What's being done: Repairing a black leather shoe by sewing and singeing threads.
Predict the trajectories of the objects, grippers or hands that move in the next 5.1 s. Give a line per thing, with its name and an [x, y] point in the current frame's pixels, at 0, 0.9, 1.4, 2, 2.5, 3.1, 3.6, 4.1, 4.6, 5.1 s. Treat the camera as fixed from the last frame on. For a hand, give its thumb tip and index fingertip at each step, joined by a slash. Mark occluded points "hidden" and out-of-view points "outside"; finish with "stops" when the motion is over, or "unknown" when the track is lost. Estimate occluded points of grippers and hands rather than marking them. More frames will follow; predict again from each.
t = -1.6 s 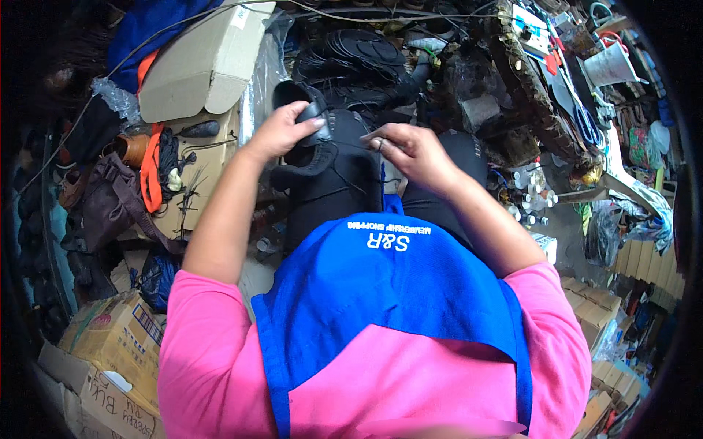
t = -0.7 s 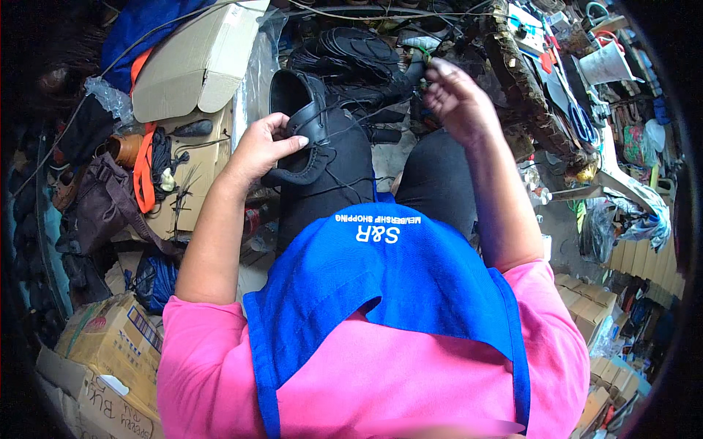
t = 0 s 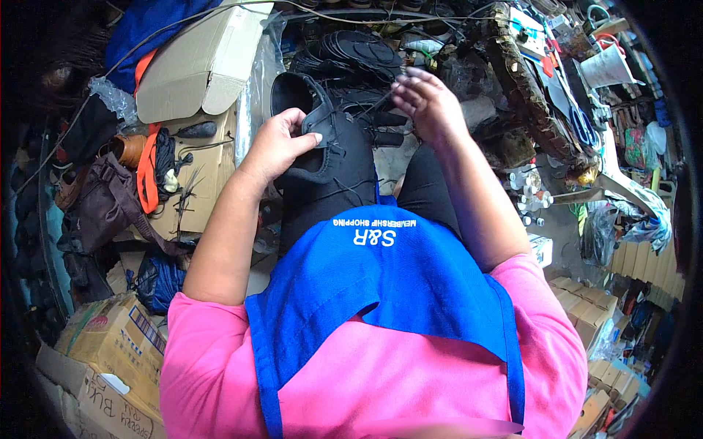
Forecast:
black leather shoe upper: [304, 128] [309, 130] [316, 137] [323, 136] [319, 135] [318, 128] [314, 131] stops
needle with black thread: [393, 88] [347, 136] [353, 135] [362, 136] [358, 137] [340, 137] [297, 149] [270, 129] [315, 125] [325, 131]
left hand: [319, 139]/[313, 133] [318, 138]/[315, 132] [325, 137]/[336, 120] [335, 138]/[346, 122] [335, 131]/[341, 116] [326, 151]/[320, 136] [276, 157]/[280, 150] [231, 102]/[246, 105] [306, 130]/[310, 122] [312, 136]/[318, 129]
right hand: [415, 76]/[408, 71] [361, 140]/[351, 131] [361, 139]/[353, 136] [367, 136]/[356, 135] [362, 142]/[355, 137] [345, 144]/[348, 130] [337, 151]/[325, 104] [332, 151]/[321, 102] [331, 133]/[327, 107] [355, 125]/[346, 103]

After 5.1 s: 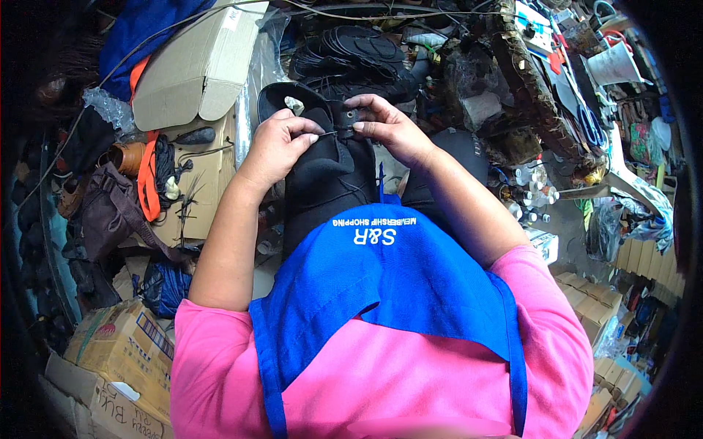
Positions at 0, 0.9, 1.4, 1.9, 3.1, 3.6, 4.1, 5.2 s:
needle with black thread: [325, 134] [314, 135] [334, 128] [435, 72] [338, 148] [363, 138] [365, 138] [360, 147]
left hand: [311, 139]/[318, 131] [305, 141]/[311, 133] [331, 117]/[310, 115] [322, 146]/[325, 135] [318, 156]/[322, 139] unknown
right hand: [356, 127]/[346, 104] [336, 147]/[335, 128] [337, 135]/[341, 131] [442, 65]/[438, 78] [349, 149]/[345, 141] [364, 140]/[357, 141] [367, 141]/[363, 138] [366, 153]/[358, 146]

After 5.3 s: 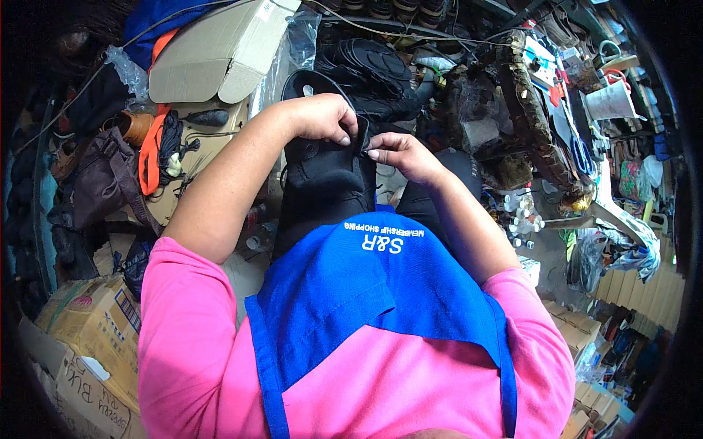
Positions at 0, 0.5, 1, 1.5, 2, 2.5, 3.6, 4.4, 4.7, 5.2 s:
black leather shoe upper: [327, 137] [325, 137] [322, 139] [321, 128] [312, 138] [294, 143] [295, 144] [309, 149] stops
needle with black thread: [365, 151] [363, 148] [349, 147] [320, 152] [290, 129] hidden [351, 136] [341, 158] stops
left hand: [343, 146]/[351, 141] [339, 144]/[347, 138] [331, 137]/[336, 127] [315, 156]/[314, 149] [270, 98]/[274, 113] [315, 140]/[293, 130] [303, 154]/[296, 154] [312, 154]/[308, 153] [310, 152]/[304, 151] [304, 166]/[316, 146]
right hand: [370, 156]/[363, 151] [366, 153]/[359, 149] [355, 151]/[357, 148] [338, 163]/[331, 113] [328, 165]/[317, 113] [347, 170]/[345, 144] [351, 141]/[354, 133] [359, 169]/[351, 158] [357, 168]/[348, 157] [363, 175]/[350, 161]

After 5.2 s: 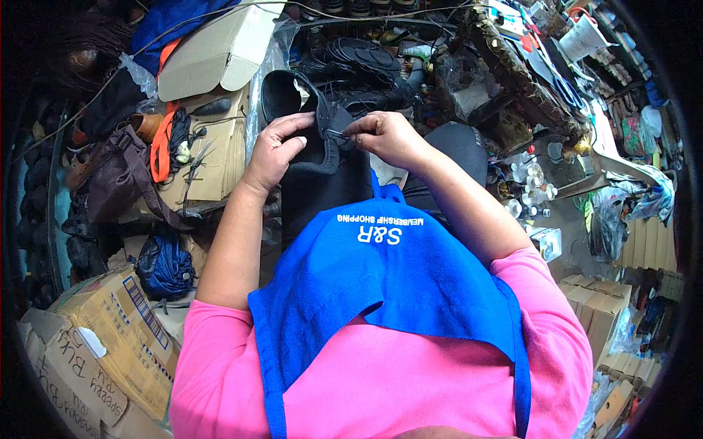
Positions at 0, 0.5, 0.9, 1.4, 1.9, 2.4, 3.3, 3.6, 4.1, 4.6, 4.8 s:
black leather shoe upper: [302, 123] [308, 120] [320, 116] [387, 125] [420, 141] stops
needle with black thread: [337, 133] [340, 134] [326, 122] [253, 93] [409, 86] [377, 120] [475, 123] [449, 78] [334, 102] [480, 76] [496, 93]
left hand: [302, 139]/[311, 120] [311, 142]/[327, 119] [329, 128]/[328, 120] [248, 98]/[245, 95] [393, 75]/[405, 60] [364, 122]/[357, 117] [465, 136]/[462, 142] [416, 56]/[432, 67] [307, 59]/[307, 65] [458, 59]/[465, 54] [510, 62]/[511, 65]
right hand: [359, 143]/[346, 132] [345, 136]/[342, 129] [340, 153]/[334, 97] [414, 140]/[423, 117] [418, 112]/[412, 100] [504, 126]/[494, 113] [489, 131]/[489, 118] [467, 106]/[458, 88] [470, 177]/[484, 184] [483, 125]/[474, 102] [483, 120]/[470, 107]

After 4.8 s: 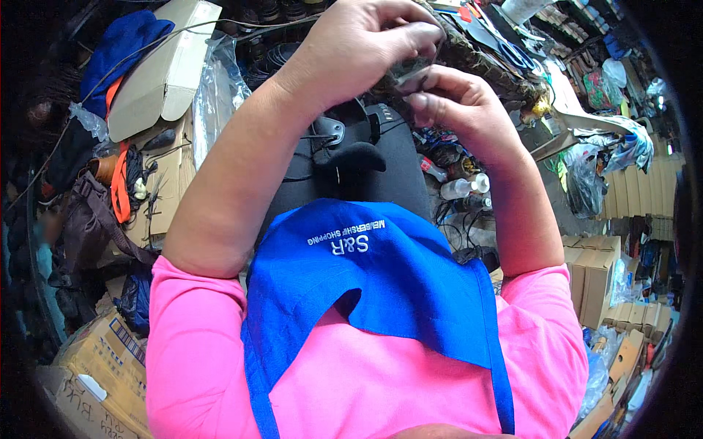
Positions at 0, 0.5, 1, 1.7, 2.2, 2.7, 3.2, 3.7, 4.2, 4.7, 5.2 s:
needle with black thread: [423, 68] [413, 115] [412, 65] [291, 116] hidden hidden hidden hidden hidden hidden hidden
blue-handled scissors: [505, 46] [505, 46] [505, 46] [505, 46] [505, 46] [505, 46] [502, 45] [527, 45] [414, 186] [389, 169] [381, 167]
left hand: [430, 31]/[435, 34] [392, 109]/[389, 110] [379, 42]/[388, 44] [271, 80]/[269, 83] [366, 111]/[369, 116] [251, 138]/[240, 117] [342, 165]/[342, 151] [344, 154]/[340, 151] [346, 135]/[342, 134] [341, 143]/[334, 143] [348, 158]/[344, 154]
right hand: [413, 99]/[400, 89] [434, 128]/[431, 117] [407, 65]/[403, 60] [477, 136]/[472, 143] [426, 104]/[412, 70] [369, 201]/[366, 182] [510, 57]/[520, 49] [532, 51]/[532, 48] [436, 205]/[413, 209] [404, 175]/[390, 192] [388, 180]/[390, 190]

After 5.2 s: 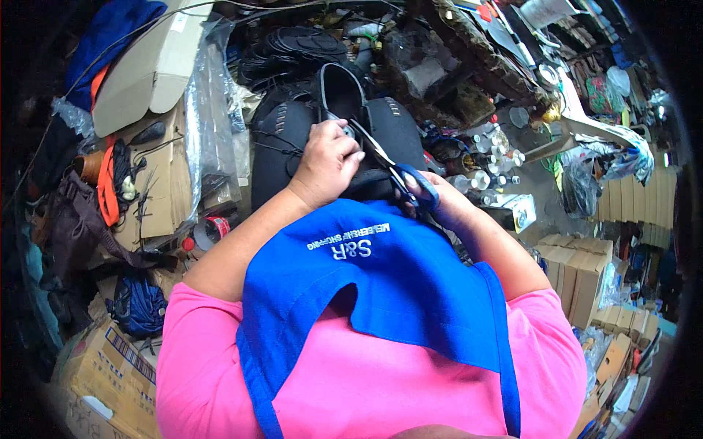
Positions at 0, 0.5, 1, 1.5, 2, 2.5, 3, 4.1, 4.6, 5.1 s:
black leather shoe upper: [347, 123] [350, 119] [350, 124] [347, 127] [347, 127] [347, 127] [347, 127] [356, 141] [349, 141] [381, 118]
needle with black thread: hidden hidden hidden [99, 136] [143, 217] hidden hidden hidden hidden hidden
blue-handled scissors: [395, 170] [393, 173] [394, 183] [418, 189] [466, 148] [488, 123] [517, 50] [537, 62] stops
left hand: [357, 155]/[353, 151] [364, 160]/[359, 155] [359, 169]/[353, 164] [95, 153]/[96, 146] [139, 226]/[135, 219] [114, 220]/[109, 222] [110, 204]/[97, 186] [360, 156]/[362, 86] [340, 159]/[337, 127] [365, 107]/[376, 117]
right hand: [400, 184]/[400, 193] [408, 188]/[403, 195] [402, 198]/[398, 198] [448, 207]/[422, 199] [479, 158]/[465, 156] [482, 147]/[484, 133] [512, 52]/[530, 61] [410, 180]/[399, 143] [416, 178]/[396, 135] [398, 139]/[395, 114]

